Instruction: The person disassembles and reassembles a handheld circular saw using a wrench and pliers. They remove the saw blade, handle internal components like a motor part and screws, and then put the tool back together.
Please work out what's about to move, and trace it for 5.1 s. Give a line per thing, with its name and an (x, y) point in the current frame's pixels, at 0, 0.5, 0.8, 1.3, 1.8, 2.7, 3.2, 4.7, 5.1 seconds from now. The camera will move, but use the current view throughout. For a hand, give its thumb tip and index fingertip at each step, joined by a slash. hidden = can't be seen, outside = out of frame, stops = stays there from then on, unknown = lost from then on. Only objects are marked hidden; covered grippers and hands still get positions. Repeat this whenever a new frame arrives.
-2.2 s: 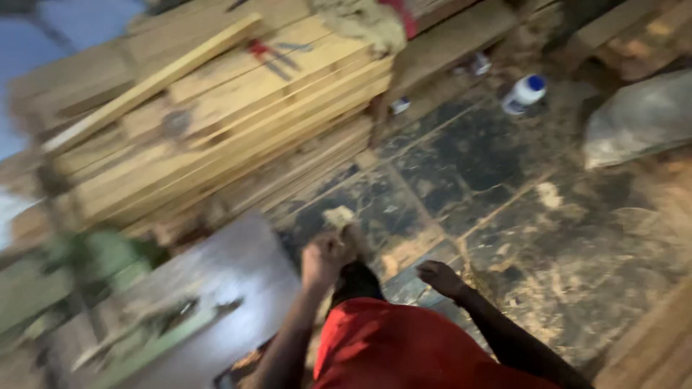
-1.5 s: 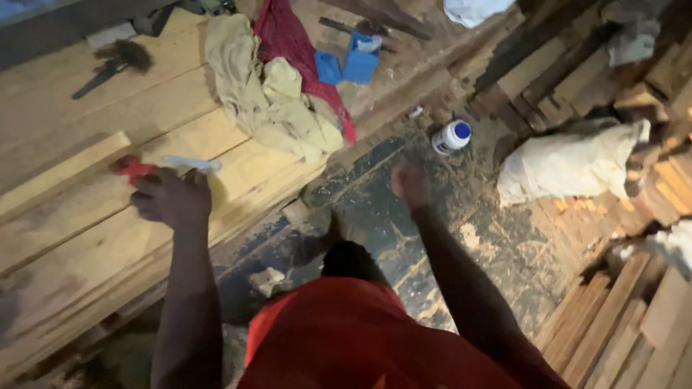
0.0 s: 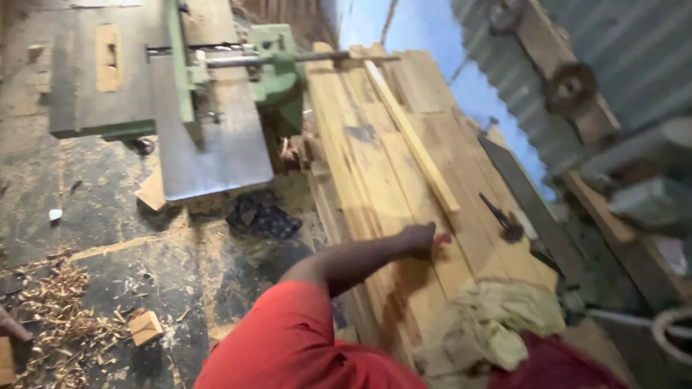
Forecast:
red pincer pliers with blue handles: (439, 241) (310, 281) (231, 341) (5, 363) outside outside outside outside outside
flat silver wrench: hidden (331, 286) (267, 330) (93, 349) outside outside outside hidden outside
dark saw blade with red label: hidden hidden (316, 271) (117, 265) (19, 188) outside outside outside outside
left hand: (433, 251)/(434, 236) (329, 289)/(333, 285) (260, 337)/(259, 323) (82, 347)/(75, 338) outside outside outside outside outside

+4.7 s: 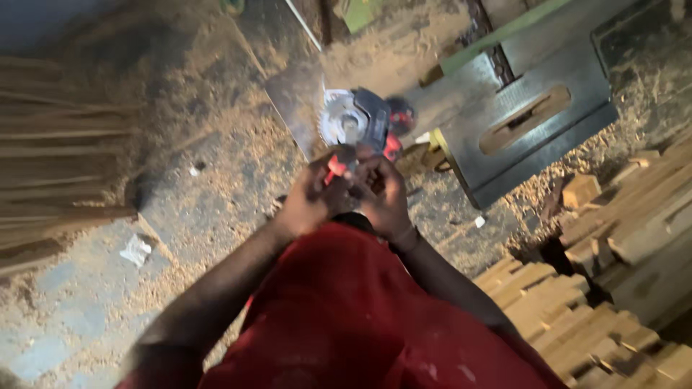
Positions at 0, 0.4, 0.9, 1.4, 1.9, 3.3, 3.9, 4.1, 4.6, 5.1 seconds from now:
red pincer pliers with blue handles: (335, 172) (311, 130) (326, 155) (391, 138) (387, 126) (377, 152) (371, 149) (370, 147) (373, 144) (367, 146)
flat silver wrench: hidden (345, 139) (337, 126) (329, 112) (327, 125) (330, 136) (330, 135) (332, 135) (331, 130) (332, 127)
left hand: (350, 175)/(363, 156) (327, 134)/(344, 119) (289, 63)/(325, 42) (317, 112)/(328, 104) (318, 132)/(330, 119) (321, 139)/(312, 124) (325, 137)/(312, 123) (324, 137)/(312, 122) (322, 131)/(313, 116) (321, 125)/(320, 117)
right hand: (349, 184)/(360, 178) (335, 169)/(344, 154) (308, 156)/(324, 150) (355, 148)/(382, 144) (367, 143)/(397, 123) (374, 187)/(392, 159) (367, 185)/(384, 155) (370, 184)/(387, 154) (369, 183)/(383, 154) (367, 185)/(380, 156)

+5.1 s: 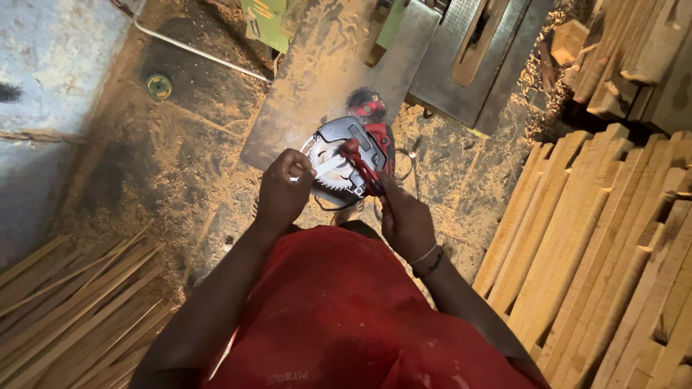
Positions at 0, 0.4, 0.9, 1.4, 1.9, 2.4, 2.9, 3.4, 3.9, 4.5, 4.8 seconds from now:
red pincer pliers with blue handles: (363, 169) (364, 172) (367, 172) (364, 174) (371, 171) (366, 168) (362, 170) (374, 180) (367, 182) (368, 180) (366, 176)
flat silver wrench: (322, 169) (325, 171) (323, 172) (324, 171) (323, 174) (328, 176) (329, 175) (334, 183) stops
left hand: (313, 173)/(307, 168) (316, 176)/(310, 174) (315, 174)/(309, 172) (313, 173)/(308, 169) (317, 178)/(310, 172) (321, 184)/(312, 171) (323, 184)/(315, 179) (330, 194)/(323, 194) (333, 194)/(337, 211) (336, 191)/(339, 218) (335, 192)/(338, 218)
right hand: (384, 200)/(381, 172) (385, 203)/(381, 174) (384, 203)/(382, 174) (385, 205)/(382, 175) (386, 209)/(385, 178) (384, 204)/(384, 171) (386, 205)/(381, 173) (386, 206)/(389, 177) (374, 218)/(386, 186) stops

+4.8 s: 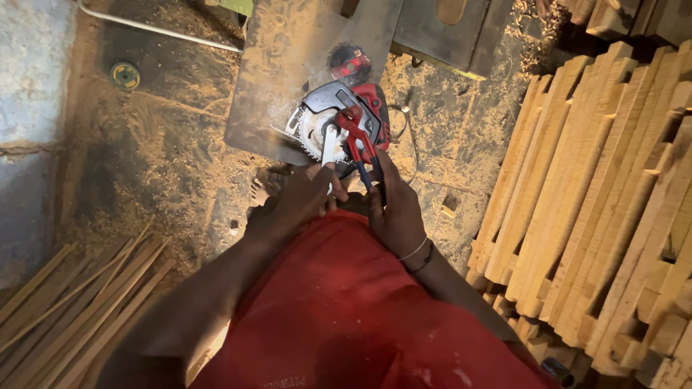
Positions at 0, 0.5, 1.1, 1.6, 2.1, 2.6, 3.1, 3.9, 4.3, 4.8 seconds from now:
red pincer pliers with blue handles: (360, 143) (355, 138) (345, 137) (363, 127) (354, 137) (368, 133) (377, 153) (374, 158) (352, 156) (358, 161)
flat silver wrench: (329, 152) (328, 151) (331, 155) (332, 152) (331, 155) (330, 153) (328, 157) (309, 142) (297, 134) (297, 158)
left hand: (330, 164)/(338, 190) (329, 162)/(337, 188) (332, 163)/(341, 186) (333, 164)/(342, 185) (332, 164)/(342, 187) (332, 163)/(340, 179) (324, 178)/(336, 189) (279, 155)/(297, 128) (282, 134)/(293, 120) (279, 159)/(277, 159)
right hand: (375, 188)/(381, 149) (373, 185)/(377, 143) (374, 187)/(369, 140) (387, 179)/(376, 137) (393, 180)/(376, 138) (385, 173)/(381, 143) (369, 191)/(374, 166) (363, 186)/(365, 182) (333, 186)/(335, 184) (341, 190)/(344, 188)

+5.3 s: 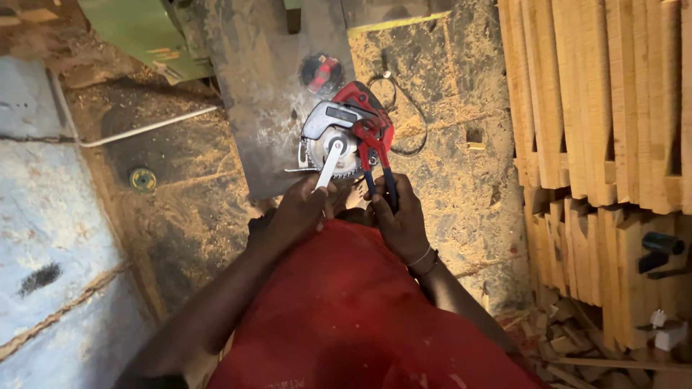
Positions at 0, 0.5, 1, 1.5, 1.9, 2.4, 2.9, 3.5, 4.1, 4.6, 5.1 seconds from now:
red pincer pliers with blue handles: (373, 156) (366, 159) (355, 154) (369, 155) (356, 158) (357, 155) (360, 164) (395, 193) (290, 182) (298, 202) (293, 206)
flat silver wrench: (329, 169) (330, 169) (331, 167) (331, 167) (331, 169) (332, 169) (333, 169) (348, 178) (347, 179) (350, 171) (330, 175)
left hand: (323, 190)/(331, 193) (326, 192)/(338, 202) (327, 193)/(334, 202) (326, 191)/(335, 201) (327, 192)/(335, 203) (328, 192)/(338, 200) (331, 190)/(341, 197) (354, 238)/(351, 209) (293, 210)/(300, 203) (292, 225)/(285, 232) (289, 223)/(285, 228)
right hand: (375, 195)/(377, 184) (372, 202)/(384, 160) (376, 202)/(376, 158) (378, 199)/(380, 158) (380, 201)/(375, 159) (393, 204)/(371, 166) (388, 201)/(378, 166) (389, 228)/(388, 207) (357, 215)/(358, 195) (361, 198)/(354, 200) (327, 212)/(323, 204)

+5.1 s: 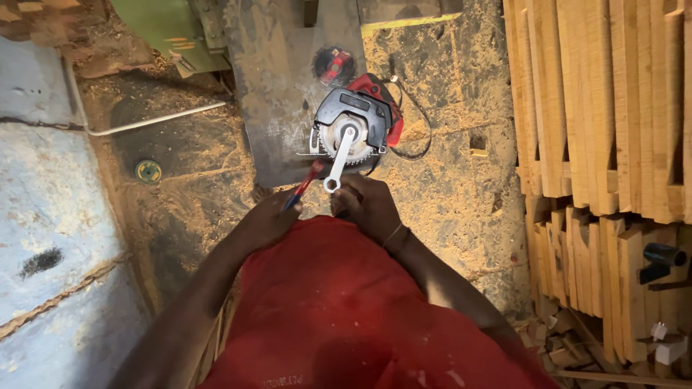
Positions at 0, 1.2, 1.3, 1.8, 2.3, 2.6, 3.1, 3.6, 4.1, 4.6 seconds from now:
red pincer pliers with blue handles: (303, 188) (309, 184) (312, 186) (318, 180) (311, 178) (316, 183) (321, 187) (337, 204) (326, 181) (303, 189)
flat silver wrench: (341, 159) (365, 156) (368, 153) (373, 148) (373, 147) (369, 145) (367, 142) (356, 142) (363, 135) (366, 130)
red and grey handheld circular saw: (356, 119) (356, 119) (356, 119) (356, 119) (356, 119) (358, 120) (356, 109) (343, 97) (346, 97) (343, 114)
left hand: (298, 204)/(294, 210) (300, 205)/(297, 196) (300, 206)/(295, 202) (310, 197)/(303, 193) (307, 196)/(295, 194) (317, 198)/(306, 202) (323, 202)/(309, 209) (339, 218)/(334, 202) (321, 203)/(321, 195) (307, 205)/(306, 199)
right hand: (338, 192)/(334, 185) (373, 184)/(383, 166) (383, 176)/(389, 162) (393, 165)/(397, 153) (391, 166)/(396, 157) (381, 151)/(399, 154) (360, 154)/(356, 99) (346, 137)/(343, 115) (352, 140)/(346, 114) (366, 143)/(349, 121)

